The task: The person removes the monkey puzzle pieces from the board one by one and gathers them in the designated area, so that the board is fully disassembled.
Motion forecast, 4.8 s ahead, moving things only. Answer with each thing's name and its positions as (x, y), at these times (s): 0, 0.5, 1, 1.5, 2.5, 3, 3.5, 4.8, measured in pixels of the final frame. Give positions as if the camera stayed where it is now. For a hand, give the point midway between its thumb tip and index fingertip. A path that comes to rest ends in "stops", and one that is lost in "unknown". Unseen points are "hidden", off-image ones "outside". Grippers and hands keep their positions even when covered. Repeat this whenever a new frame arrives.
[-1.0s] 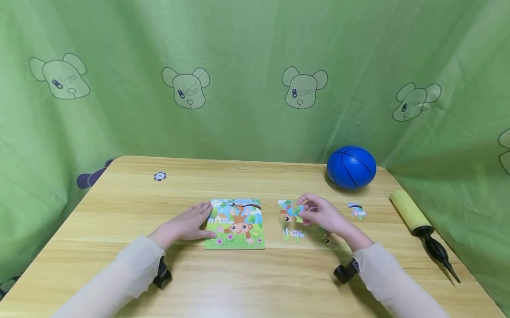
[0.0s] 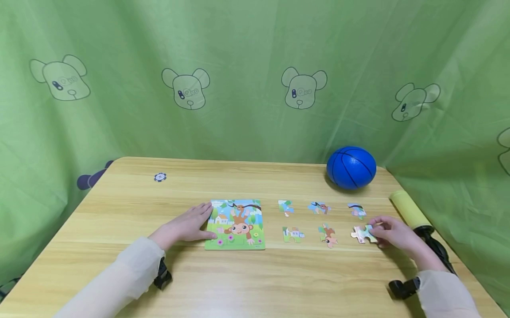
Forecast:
right hand: (379, 227) (383, 229) (378, 224) (341, 211) (247, 230) (233, 231) (231, 232) (233, 226)

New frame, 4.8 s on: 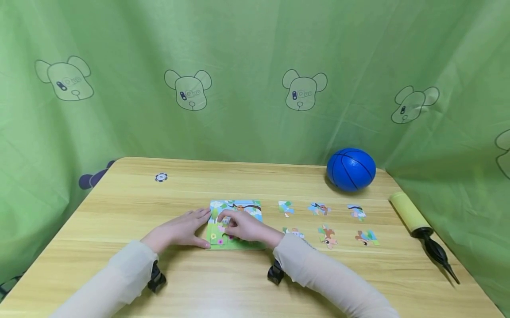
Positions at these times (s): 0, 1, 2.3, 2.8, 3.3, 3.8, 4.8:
grass puzzle piece with two flowers: (217, 235) (275, 256) (297, 274) stops
right hand: (234, 226) (289, 245) (302, 253) (271, 236) (255, 235) stops

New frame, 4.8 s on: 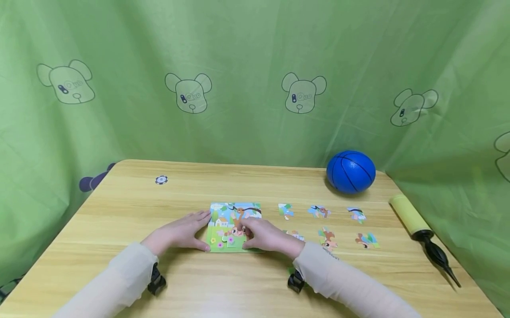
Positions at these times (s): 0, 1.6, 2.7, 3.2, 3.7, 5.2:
grass puzzle piece with pink flower: (234, 240) (304, 249) (340, 278) stops
right hand: (253, 238) (323, 242) (356, 266) (355, 264) (330, 246) (264, 234)

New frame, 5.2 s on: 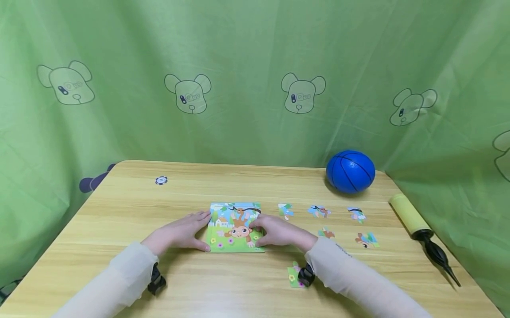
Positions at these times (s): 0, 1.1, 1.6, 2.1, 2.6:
grass puzzle piece with monkey hand and yellow flower: (256, 241) (254, 236) (276, 231) (317, 232) hidden
right hand: (264, 234) (269, 224) (292, 222) (332, 222) unknown

